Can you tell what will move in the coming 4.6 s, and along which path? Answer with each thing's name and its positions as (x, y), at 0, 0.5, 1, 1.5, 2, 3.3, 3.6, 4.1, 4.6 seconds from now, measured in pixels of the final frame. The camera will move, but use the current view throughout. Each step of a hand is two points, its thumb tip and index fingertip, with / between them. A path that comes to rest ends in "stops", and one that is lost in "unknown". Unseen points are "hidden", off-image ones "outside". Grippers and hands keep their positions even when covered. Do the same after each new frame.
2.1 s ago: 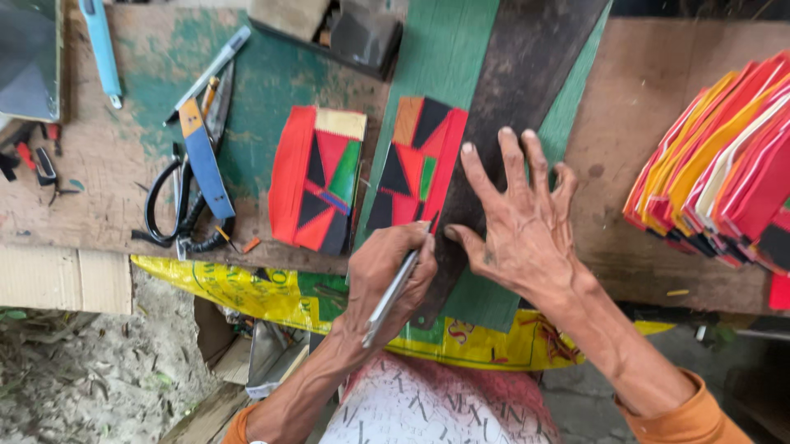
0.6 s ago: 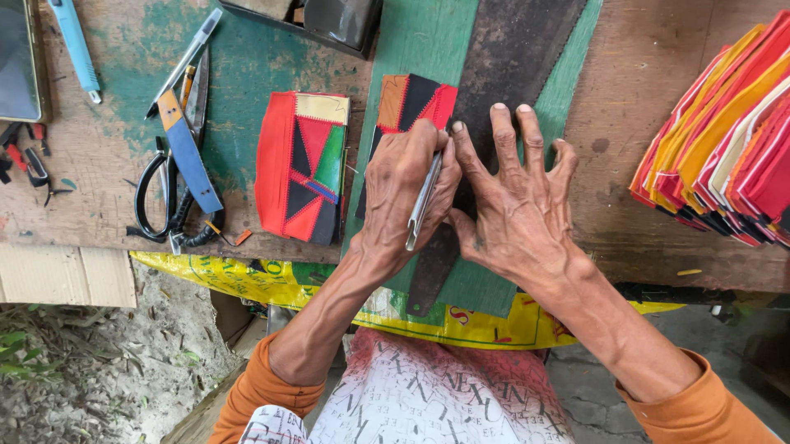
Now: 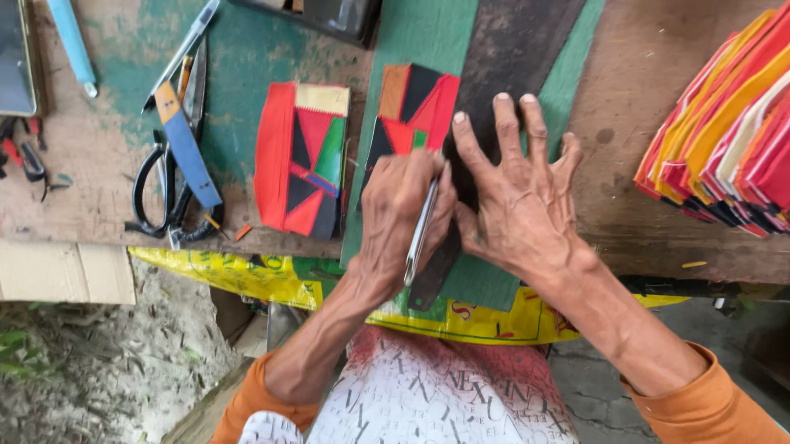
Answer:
silver utility knife: (421, 228) (411, 281) (410, 280) (415, 179) (424, 184) (281, 331) (280, 333) (265, 323) (347, 274)
dark handsaw blade: (496, 92) (500, 86) (509, 80) (506, 75) (506, 75) (498, 94) (514, 79) stops
red patchwork piece with brown corner: (413, 127) (413, 127) (413, 127) (413, 127) (413, 127) (413, 127) (399, 196) (439, 205) (435, 220)
left hand: (450, 175)/(438, 174) (434, 232)/(426, 228) (433, 231)/(425, 227) (447, 140)/(439, 125) (454, 140)/(444, 127) (314, 277)/(316, 266) (308, 290)/(313, 275) (290, 281)/(290, 261) (373, 234)/(364, 217)
right hand: (458, 205)/(461, 116) (455, 208)/(463, 117) (455, 206)/(465, 115) (458, 208)/(464, 112) (461, 208)/(464, 112) (516, 128)/(503, 107) (418, 145)/(426, 79) (511, 240)/(519, 215) (442, 185)/(459, 153)

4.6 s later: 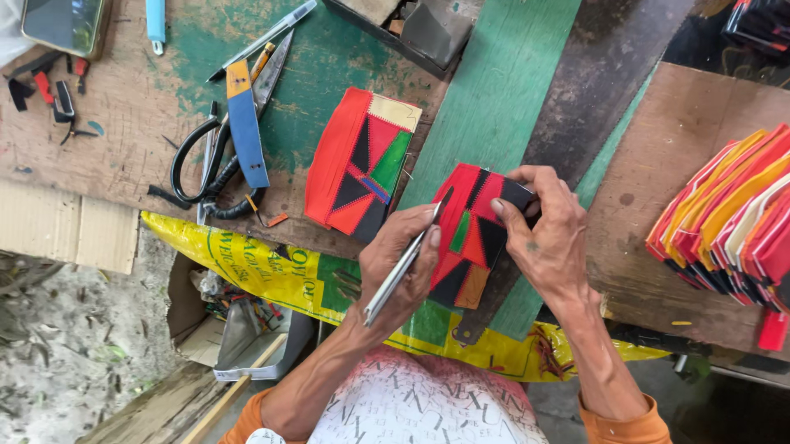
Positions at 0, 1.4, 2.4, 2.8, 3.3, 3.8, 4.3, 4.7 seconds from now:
silver utility knife: (401, 265) (425, 260) (433, 264) (447, 269) (429, 266) (421, 265) (425, 264) (432, 266)
left hand: (434, 232)/(430, 214) (452, 228)/(450, 209) (458, 229)/(459, 208) (465, 228)/(466, 209) (452, 237)/(458, 218) (446, 230)/(448, 218) (453, 227)/(453, 212) (457, 226)/(457, 215)
right hand: (493, 204)/(514, 179) (506, 207)/(498, 176) (506, 208)/(498, 176) (511, 206)/(486, 174) stops

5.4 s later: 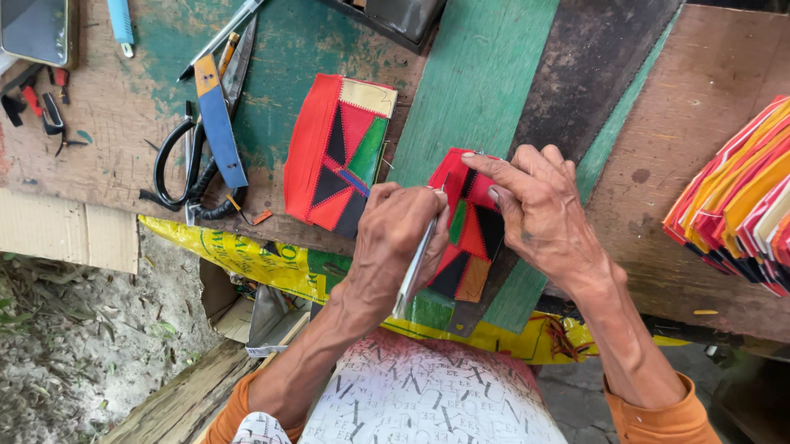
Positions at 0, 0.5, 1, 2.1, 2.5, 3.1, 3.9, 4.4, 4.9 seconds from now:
silver utility knife: (416, 261) (406, 263) (412, 266) (415, 277) (414, 272) (428, 282) (418, 273) (421, 274) (421, 268)
left hand: (440, 222)/(439, 209) (442, 221)/(436, 206) (439, 228)/(433, 215) (444, 230)/(442, 220) (444, 224)/(440, 217) (449, 238)/(446, 226) (445, 231)/(441, 219) (445, 231)/(443, 219) (449, 225)/(446, 216)

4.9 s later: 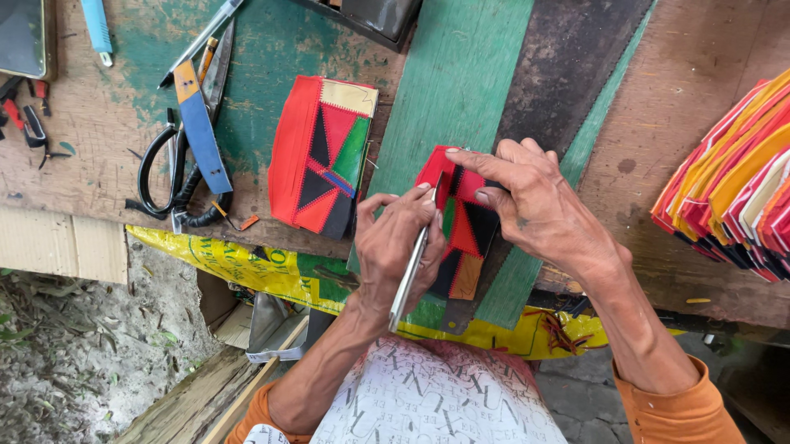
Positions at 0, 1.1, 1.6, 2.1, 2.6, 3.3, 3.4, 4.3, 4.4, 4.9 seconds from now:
silver utility knife: (411, 265) (410, 268) (412, 267) (417, 271) (430, 273) (333, 344) (292, 338) (237, 358) (336, 316) (415, 288)
red patchwork piece with brown corner: (459, 222) (457, 231) (460, 227) (460, 227) (464, 225) (441, 247) (440, 250) (310, 168) stops
left hand: (438, 221)/(433, 212) (433, 232)/(433, 214) (437, 224)/(430, 217) (442, 225)/(433, 218) (448, 226)/(444, 214) (365, 284)/(356, 276) (326, 287)/(316, 274) (283, 305)/(294, 285) (345, 305)/(362, 294) (432, 311)/(442, 304)
right hand: (486, 195)/(449, 152) (485, 194)/(448, 156) (486, 196)/(449, 155) (491, 196)/(450, 155) (489, 190)/(453, 150) (478, 206)/(460, 154) (469, 216)/(461, 170) (579, 196)/(566, 169) outside outside

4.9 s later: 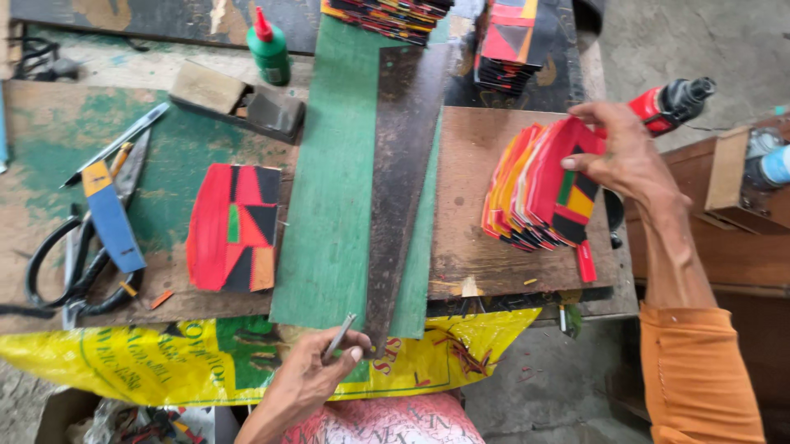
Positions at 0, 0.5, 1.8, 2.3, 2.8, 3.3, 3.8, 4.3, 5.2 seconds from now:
silver utility knife: (338, 337) (171, 300) (251, 324) (313, 343) (313, 341) (317, 340) (315, 343) (315, 343) (308, 343)
dark handsaw blade: (400, 173) (340, 155) (360, 170) (387, 173) (389, 175) (390, 175) (388, 178) (387, 178) (381, 176)
red patchwork piece with yellow patch: (568, 183) hidden (330, 213) stops
left hand: (358, 352)/(366, 346) (235, 299)/(246, 299) (296, 326)/(306, 332) (343, 336)/(349, 343) stops

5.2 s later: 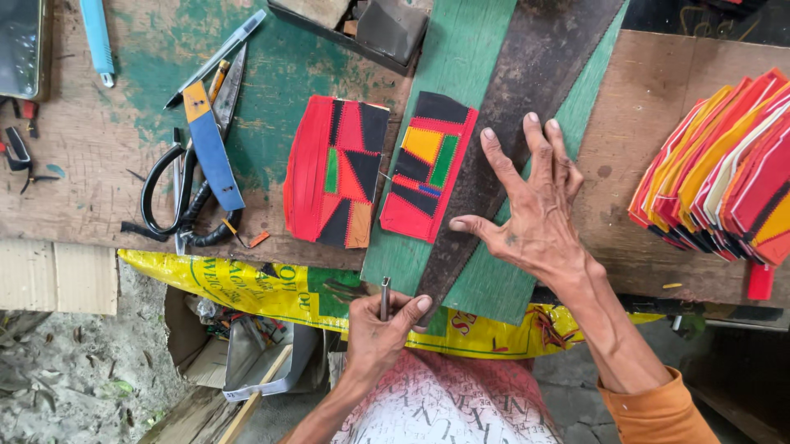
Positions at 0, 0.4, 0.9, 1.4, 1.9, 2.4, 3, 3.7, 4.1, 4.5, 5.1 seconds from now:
silver utility knife: (385, 300) (352, 353) (384, 331) (399, 221) (433, 194) (438, 193) (447, 201) (426, 286) (422, 297) (403, 273) (430, 199)
dark handsaw blade: (506, 123) (517, 121) (513, 121) (513, 118) (516, 120) (515, 121) (519, 125) (520, 133) (516, 130) stops
left hand: (426, 300)/(426, 309) (397, 321)/(388, 280) (410, 292)/(408, 272) (435, 189)/(433, 174) (462, 162)/(459, 144) (471, 161)/(464, 148) (477, 163)/(468, 155) (451, 239)/(449, 223) (444, 251)/(441, 237) (442, 226)/(441, 207) (462, 165)/(459, 146)

